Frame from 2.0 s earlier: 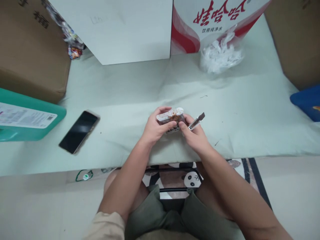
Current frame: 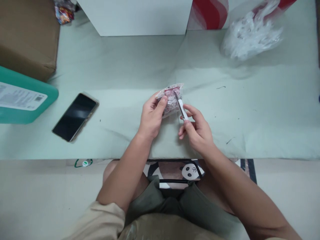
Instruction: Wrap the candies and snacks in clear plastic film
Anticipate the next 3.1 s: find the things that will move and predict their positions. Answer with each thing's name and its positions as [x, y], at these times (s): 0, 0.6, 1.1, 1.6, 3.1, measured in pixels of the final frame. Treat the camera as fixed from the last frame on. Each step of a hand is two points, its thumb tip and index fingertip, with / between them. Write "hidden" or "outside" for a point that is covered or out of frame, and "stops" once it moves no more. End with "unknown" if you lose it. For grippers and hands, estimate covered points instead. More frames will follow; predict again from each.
white utility knife: [182, 110] [177, 111] [176, 116] [174, 117] hidden
red candy and dark snack packet bunch: [170, 99] [163, 95] [158, 92] [153, 91] [181, 104]
clear plastic film sheet: [170, 99] [163, 94] [159, 91] [154, 91] [181, 103]
left hand: [169, 94]/[170, 92] [162, 88]/[162, 88] [151, 84]/[151, 85] [144, 83]/[146, 84] [181, 112]/[166, 105]
right hand: [183, 120]/[180, 107] [179, 122]/[174, 110] [179, 125]/[172, 114] [177, 126]/[170, 115] [184, 114]/[188, 118]

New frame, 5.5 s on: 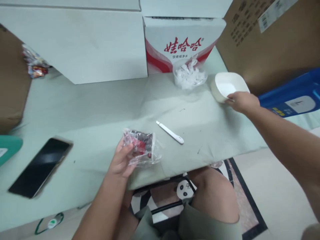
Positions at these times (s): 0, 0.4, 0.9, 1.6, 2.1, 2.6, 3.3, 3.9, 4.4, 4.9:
red candy and dark snack packet bunch: [139, 146] [125, 142] [122, 140] [147, 138] [149, 139] [164, 132] [158, 136] [154, 150] stops
clear plastic film sheet: [143, 147] [129, 145] [128, 142] [151, 137] [155, 143] [160, 140] [153, 140] [152, 157] [152, 157] [151, 153]
white square bowl: hidden [182, 105] [157, 83] [160, 89] stops
left hand: [134, 143]/[133, 138] [119, 141]/[124, 134] [115, 139]/[121, 132] [142, 136]/[139, 133] [147, 134]/[140, 132] [164, 158]/[154, 143] [129, 135]/[130, 136] [150, 146]/[147, 146] [147, 149]/[141, 132] [135, 132]/[132, 135]

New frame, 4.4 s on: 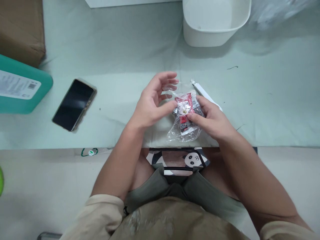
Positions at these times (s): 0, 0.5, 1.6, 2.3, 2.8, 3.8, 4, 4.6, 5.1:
red candy and dark snack packet bunch: [186, 113] [185, 113] [188, 102] [176, 96] [186, 102] [217, 89] [227, 85] outside [199, 13]
clear plastic film sheet: [183, 117] [181, 113] [188, 93] [178, 95] [184, 100] [169, 96] [164, 94] [147, 85] [147, 94]
left hand: [182, 105]/[176, 80] [168, 77]/[160, 85] [198, 101]/[189, 92] [190, 94]/[174, 87] [182, 90]/[183, 97] [137, 65]/[146, 86] [132, 64]/[141, 85] [131, 72]/[133, 77] [145, 72]/[150, 83]

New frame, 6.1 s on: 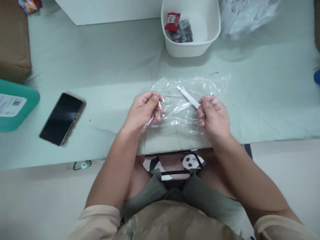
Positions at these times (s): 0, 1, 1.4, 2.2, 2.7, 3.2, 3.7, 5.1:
clear plastic film sheet: [184, 105] [175, 106] [177, 106] [175, 99] [178, 106] [175, 104] [176, 103] [177, 111]
left hand: [164, 91]/[163, 103] [155, 102]/[158, 99] [151, 101]/[155, 101] [150, 101]/[156, 102] [162, 109]/[149, 78] [154, 91]/[153, 95] [156, 92]/[153, 96] [163, 105]/[155, 95]
right hand: [201, 95]/[201, 104] [198, 103]/[195, 104] [204, 99]/[199, 101] [204, 109]/[198, 108] [204, 105]/[206, 94] [191, 108]/[198, 90] [197, 103]/[194, 104] [196, 126]/[182, 131]

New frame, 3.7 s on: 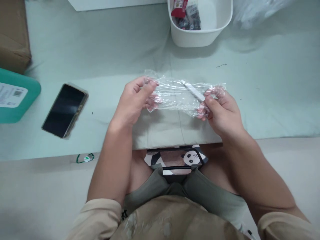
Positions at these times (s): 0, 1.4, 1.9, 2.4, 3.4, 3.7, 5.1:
clear plastic film sheet: [181, 95] [183, 102] [180, 116] [191, 102] [185, 99] [211, 68] hidden
clear tub of crumpled plastic film: [262, 11] [262, 11] [262, 11] [262, 11] [262, 11] [262, 11] outside
left hand: [161, 82]/[157, 87] [168, 96]/[159, 86] [185, 107]/[180, 104] [193, 110]/[189, 111] [185, 93]/[194, 91] [182, 88]/[191, 89] [153, 76]/[167, 89]
right hand: [203, 95]/[199, 97] [204, 117]/[187, 124] [181, 122]/[180, 132] [189, 109]/[187, 120] [186, 102]/[179, 93] [208, 68]/[208, 61] outside/[292, 4]

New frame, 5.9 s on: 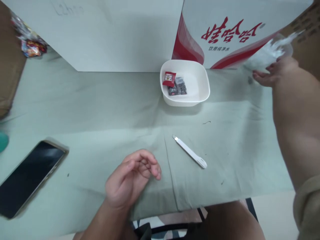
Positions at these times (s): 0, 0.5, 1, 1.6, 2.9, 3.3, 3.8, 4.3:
white utility knife: [190, 152] [190, 152] [190, 152] [190, 152] [190, 152] [194, 150] [181, 175] [171, 167]
clear tub of crumpled plastic film: [269, 56] hidden hidden hidden [282, 80] [282, 80] hidden hidden
film-wrapped yellow and dark snack bundle: hidden [26, 28] [26, 28] hidden [131, 170] [156, 170] [153, 154] [160, 158]
left hand: [135, 161]/[154, 166] [74, 194]/[107, 181] [13, 179]/[5, 176] [11, 176]/[7, 179] [142, 168]/[139, 153] [163, 161]/[152, 147] [140, 143]/[149, 136] [150, 146]/[159, 142]

